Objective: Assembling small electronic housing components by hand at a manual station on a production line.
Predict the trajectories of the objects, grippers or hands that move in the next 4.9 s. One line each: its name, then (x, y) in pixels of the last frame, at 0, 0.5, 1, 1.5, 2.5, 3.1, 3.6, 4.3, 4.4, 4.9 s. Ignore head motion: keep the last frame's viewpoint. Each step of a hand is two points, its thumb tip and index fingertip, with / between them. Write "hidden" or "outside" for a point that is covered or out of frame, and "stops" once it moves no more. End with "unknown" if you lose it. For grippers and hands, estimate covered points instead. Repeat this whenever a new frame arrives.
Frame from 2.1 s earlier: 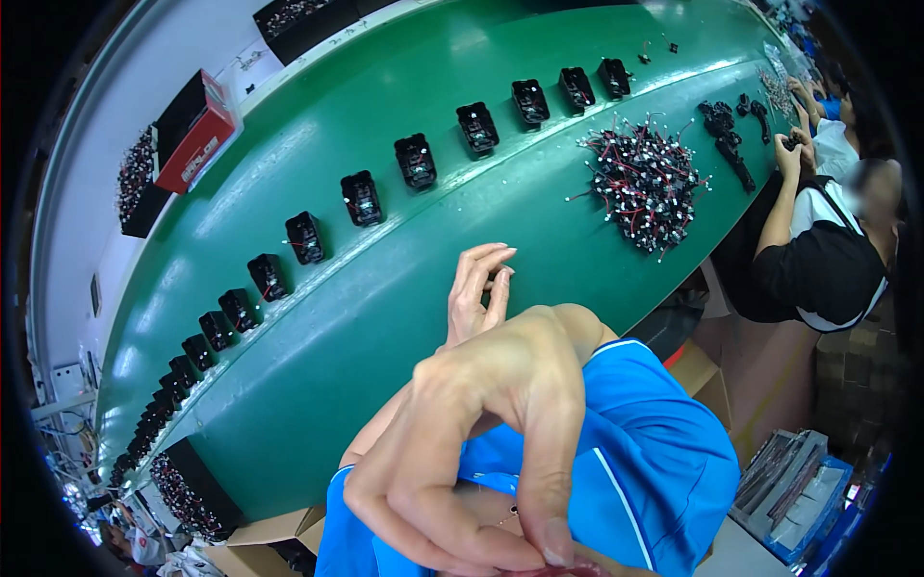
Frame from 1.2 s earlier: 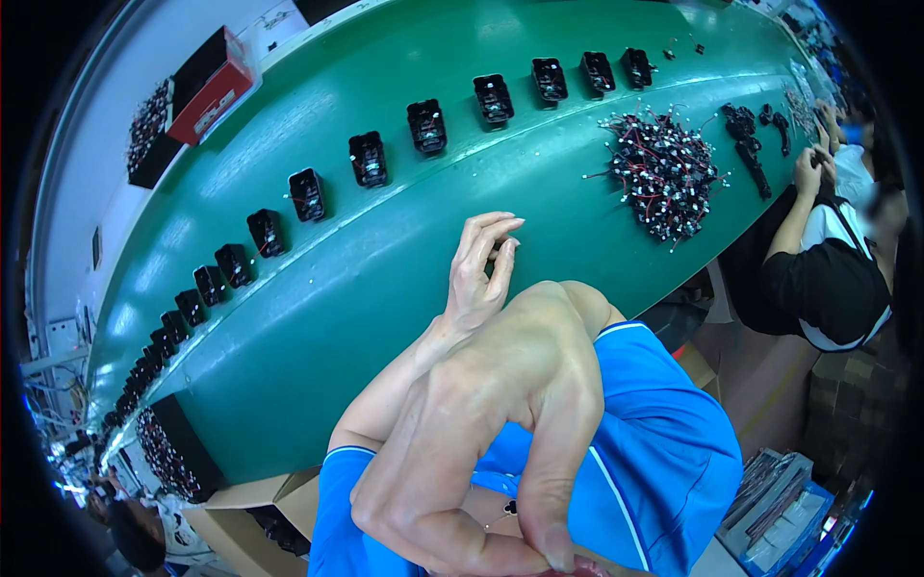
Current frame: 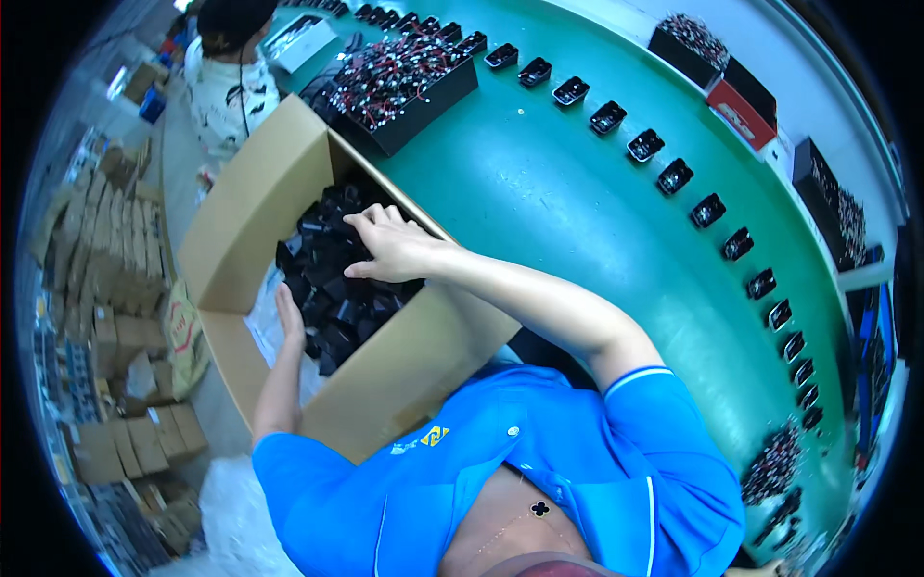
bunch of black plastic housings: hidden hidden (321, 262) (326, 240) (294, 257) (440, 162) (712, 353) (726, 378) stops
left hand: (286, 271)/(281, 260) (277, 275)/(284, 272) (298, 267)/(310, 265) (314, 255)/(301, 256) (282, 257)/(272, 241) (427, 167)/(412, 133) (693, 357)/(706, 317) (703, 360)/(722, 324) (704, 353)/(719, 319) (697, 313)/(709, 280)
right hand: (355, 273)/(351, 224) (366, 280)/(353, 218) (354, 281)/(339, 226) (344, 286)/(340, 232) (313, 279)/(299, 220) (465, 196)/(474, 127) (702, 376)/(739, 344) (740, 408)/(761, 397) (742, 410)/(762, 401) (744, 420)/(763, 414)

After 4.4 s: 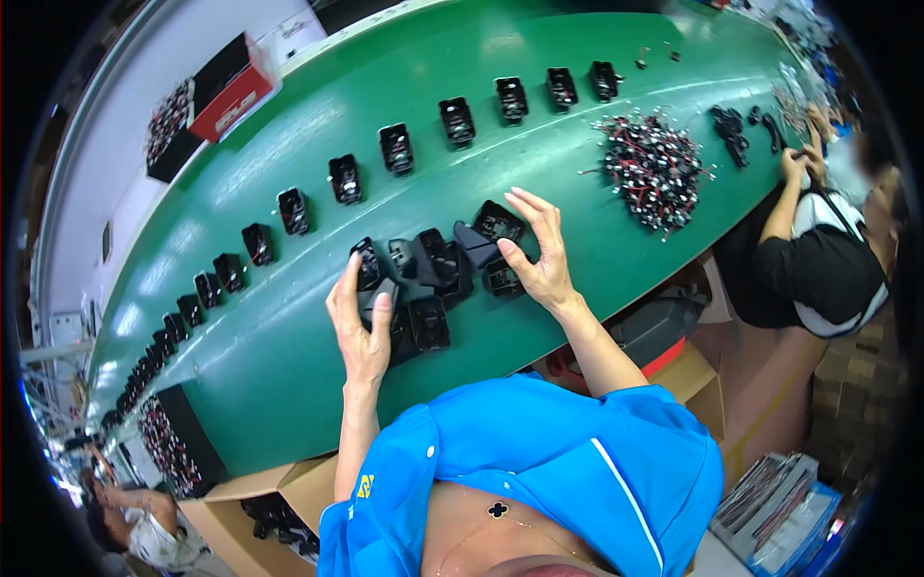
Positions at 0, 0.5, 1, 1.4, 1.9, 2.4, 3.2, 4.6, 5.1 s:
bunch of black plastic housings: hidden hidden hidden hidden hidden (321, 518) (325, 540) (324, 298) (342, 300)
left hand: (393, 301)/(364, 264) (339, 311)/(311, 281) (270, 561)/(268, 568) outside/(361, 570) (361, 545)/(339, 528) (353, 542)/(333, 527) (336, 574)/(318, 563) (310, 283)/(296, 251) (324, 301)/(292, 278)
right hand: (498, 249)/(506, 203) (512, 251)/(522, 211) (362, 358)/(340, 347) (315, 545)/(298, 541) (335, 516)/(297, 499) (347, 518)/(301, 506) (342, 543)/(309, 533) (346, 335)/(308, 266) (365, 321)/(329, 288)

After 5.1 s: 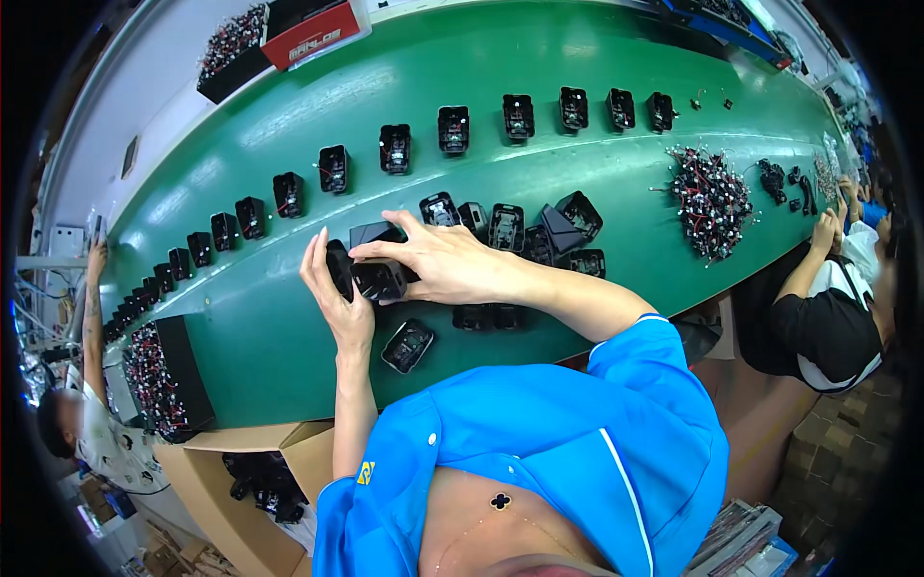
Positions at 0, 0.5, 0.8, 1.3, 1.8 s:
bunch of black plastic housings: (374, 268) (378, 297) (384, 291) stops
left hand: (354, 266)/(325, 234) (334, 291)/(302, 262) (228, 415)/(196, 403) (291, 535)/(304, 545) (352, 527)/(368, 520)
right hand: (396, 296)/(364, 253) (414, 306)/(379, 271) (428, 322)/(393, 279) (311, 480)/(264, 472) (337, 464)/(296, 449)

